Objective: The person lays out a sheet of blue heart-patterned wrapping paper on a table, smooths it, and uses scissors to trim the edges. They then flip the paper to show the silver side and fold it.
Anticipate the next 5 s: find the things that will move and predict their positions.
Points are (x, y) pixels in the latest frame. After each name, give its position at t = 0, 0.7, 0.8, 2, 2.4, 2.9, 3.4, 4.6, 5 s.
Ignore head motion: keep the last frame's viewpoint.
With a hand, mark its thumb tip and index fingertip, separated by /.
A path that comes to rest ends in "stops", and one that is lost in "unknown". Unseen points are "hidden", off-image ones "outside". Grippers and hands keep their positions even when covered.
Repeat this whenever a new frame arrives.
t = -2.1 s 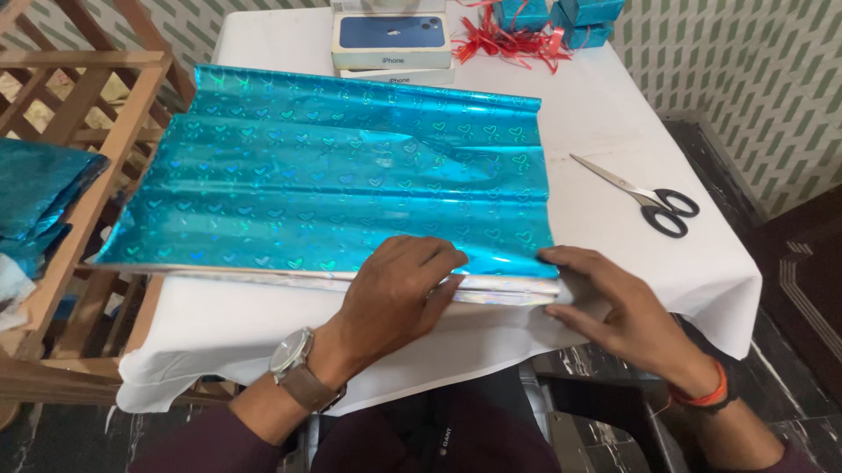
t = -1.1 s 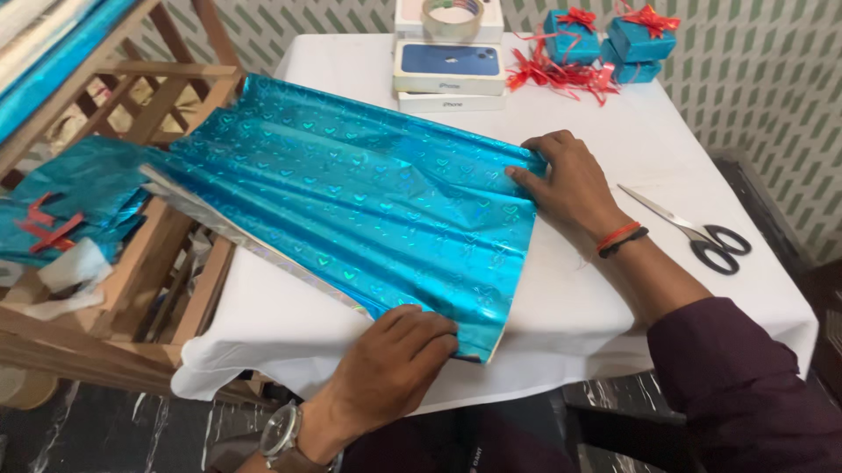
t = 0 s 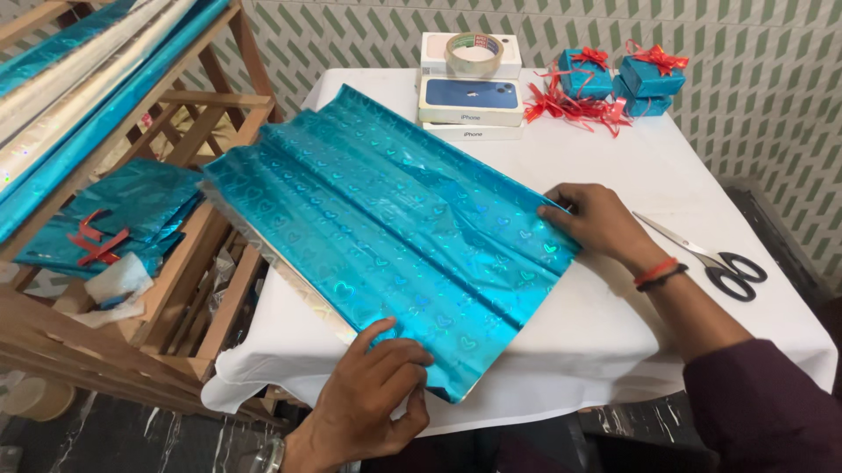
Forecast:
blue heart-patterned wrapping paper sheet: (395, 236) (480, 240) (502, 233) (602, 247) (600, 220) (586, 200) (581, 185) (572, 179) (579, 184)
stack of pink iPhone boxes topped with tape roll: (470, 56) (470, 56) (470, 56) (470, 56) (470, 56) (467, 55) (468, 56) (377, 51) (352, 49)
left hand: (416, 392)/(417, 383) (407, 377)/(410, 361) (414, 380)/(420, 360) (428, 185)/(415, 156) (420, 74)/(399, 80) (425, 47)/(417, 81) (416, 84)/(412, 55) (373, 124)/(317, 64) (372, 121)/(294, 80)
right hand: (544, 213)/(545, 209) (625, 249)/(621, 241) (656, 259)/(656, 250) (503, 193)/(509, 178) (475, 184)/(482, 177) stops

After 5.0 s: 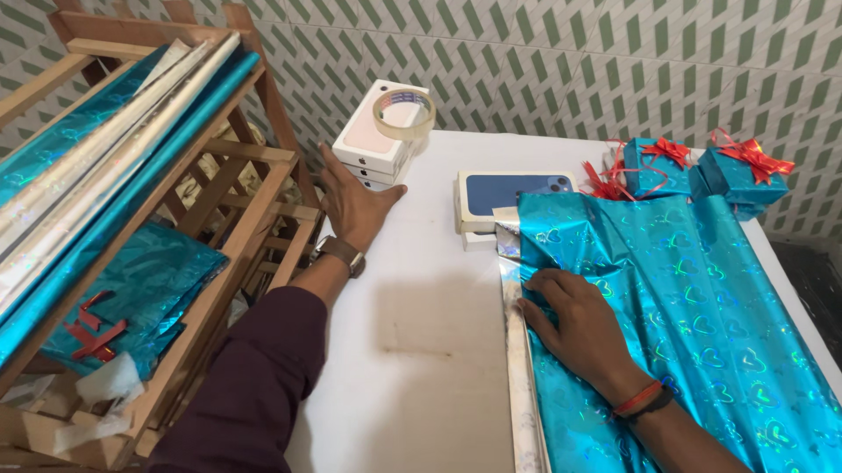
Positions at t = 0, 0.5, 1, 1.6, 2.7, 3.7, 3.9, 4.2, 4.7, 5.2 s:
blue heart-patterned wrapping paper sheet: (664, 335) (674, 343) (678, 349) (677, 338) (676, 342) (672, 347) (673, 346) (670, 348) (673, 360) (673, 364)
stack of two iPhone boxes with blue phone picture: (507, 200) (507, 200) (507, 200) (513, 198) (451, 230) (352, 226) stops
left hand: (404, 192)/(318, 145) (408, 187)/(313, 154) (479, 253)/(440, 155) (486, 251)/(459, 155) (447, 285)/(419, 220) (392, 281)/(308, 229) (385, 295)/(309, 234) (388, 289)/(309, 227) (391, 276)/(313, 228) (381, 270)/(316, 224)

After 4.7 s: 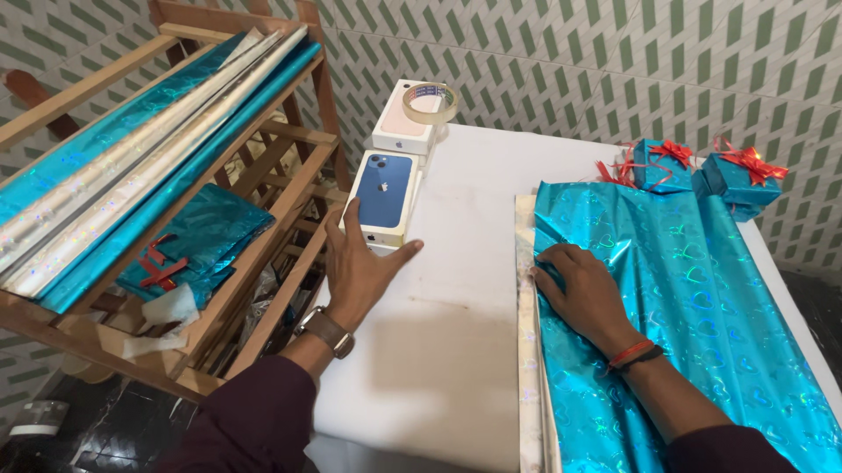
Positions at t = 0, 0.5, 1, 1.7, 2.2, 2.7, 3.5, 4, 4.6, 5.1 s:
blue heart-patterned wrapping paper sheet: (664, 326) (664, 329) (664, 436) (675, 439) (624, 462) (584, 471) (635, 439) (642, 451) (654, 461) (574, 355)
stack of two iPhone boxes with blue phone picture: (384, 196) (387, 195) (388, 230) stops
black-handled scissors: hidden hidden hidden hidden outside outside (838, 469) stops
left hand: (416, 247)/(352, 197) (408, 240)/(355, 195) (522, 419)/(519, 359) outside outside/(473, 454) outside/(425, 462) (446, 433)/(439, 389) (502, 374)/(484, 362) (525, 372)/(513, 330) (447, 306)/(438, 280)
right hand: (536, 273)/(541, 262) (537, 272)/(543, 260) (646, 297)/(648, 273) outside outside/(830, 469) outside outside/(814, 436) outside/(815, 442) outside/(811, 444) (706, 358)/(728, 321)

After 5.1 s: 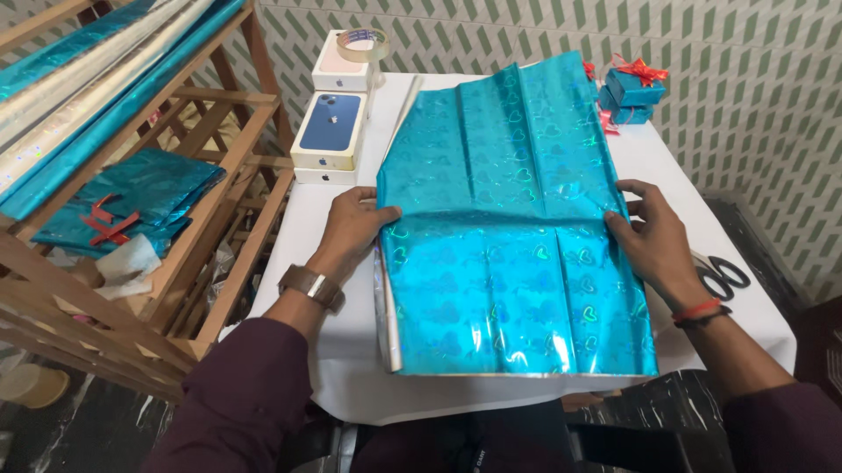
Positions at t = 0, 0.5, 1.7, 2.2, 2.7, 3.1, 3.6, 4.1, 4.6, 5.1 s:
blue heart-patterned wrapping paper sheet: (507, 223) (495, 220) (494, 217) (502, 220) (500, 220) (481, 198) (475, 194) (478, 192) (486, 201) (489, 205)
left hand: (399, 211)/(388, 195) (409, 198)/(375, 179) (400, 363)/(401, 312) (387, 334)/(389, 326) (385, 321)/(384, 317) (369, 297)/(368, 295) (368, 304)/(370, 300) (365, 303)/(369, 299) (358, 315)/(373, 301) (422, 294)/(398, 280)
right hand: (608, 216)/(620, 185) (529, 286)/(527, 241) (526, 290)/(523, 245) (592, 324)/(583, 277) (616, 350)/(589, 284) (626, 295)/(600, 267) (628, 296)/(602, 263) (634, 295)/(628, 275) (660, 308)/(627, 283) (668, 320)/(628, 286)

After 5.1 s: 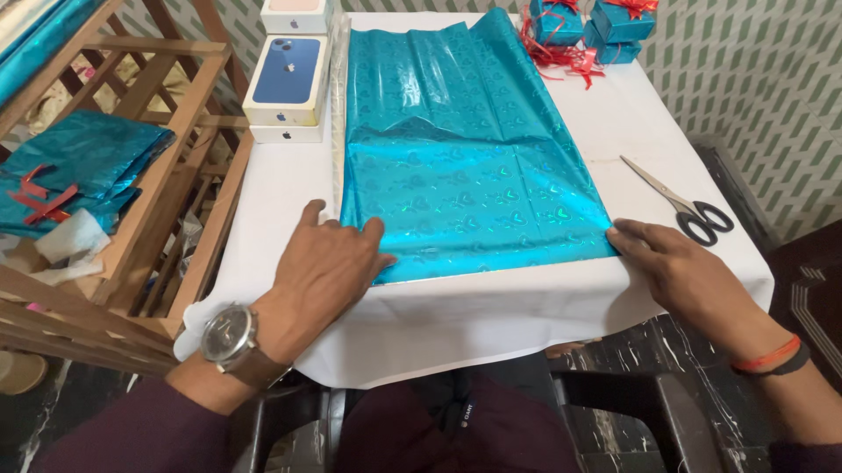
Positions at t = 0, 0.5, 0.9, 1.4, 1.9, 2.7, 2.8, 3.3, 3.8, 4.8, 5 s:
left hand: (393, 258)/(366, 245) (376, 273)/(416, 256) (405, 286)/(412, 261) (391, 290)/(402, 265) (389, 289)/(402, 267) (370, 276)/(367, 260) (357, 262)/(360, 248) (377, 300)/(362, 276) (469, 216)/(449, 190) (498, 237)/(484, 186) (498, 239)/(484, 183)
right hand: (651, 266)/(610, 234) (635, 263)/(609, 232) (644, 267)/(612, 231) (639, 266)/(616, 236) (489, 246)/(478, 215) (553, 205)/(565, 164) (550, 206)/(562, 165) (553, 209)/(565, 167) (554, 216)/(568, 172) (487, 197)/(496, 155) (486, 200)/(495, 157)

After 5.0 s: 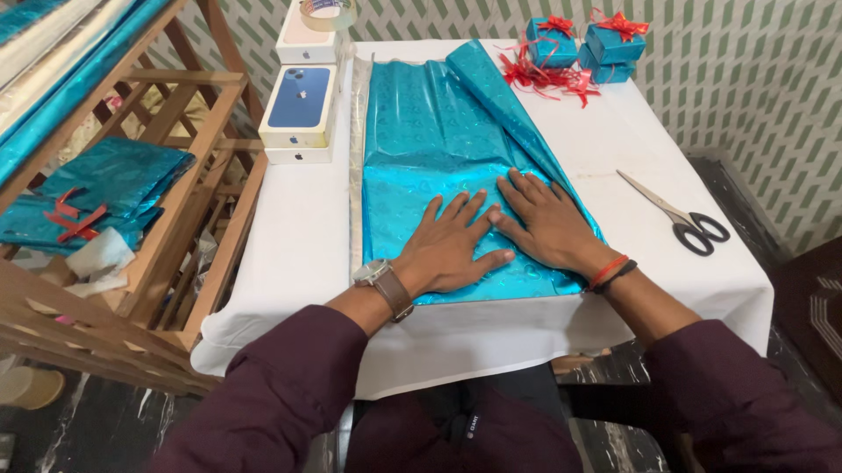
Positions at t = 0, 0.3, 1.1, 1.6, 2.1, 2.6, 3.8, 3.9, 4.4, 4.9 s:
left hand: (509, 259)/(494, 206) (506, 257)/(490, 203) (503, 255)/(486, 204) (398, 246)/(389, 205) (374, 249)/(368, 216) (373, 255)/(377, 245) (548, 241)/(534, 195) (549, 236)/(538, 190) (538, 245)/(523, 201) (538, 250)/(523, 203)
right hand: (496, 222)/(504, 180) (512, 204)/(514, 172) (569, 208)/(576, 166) (556, 245)/(552, 204) (553, 245)/(550, 205) (553, 245)/(551, 204) (552, 246)/(561, 200) stops

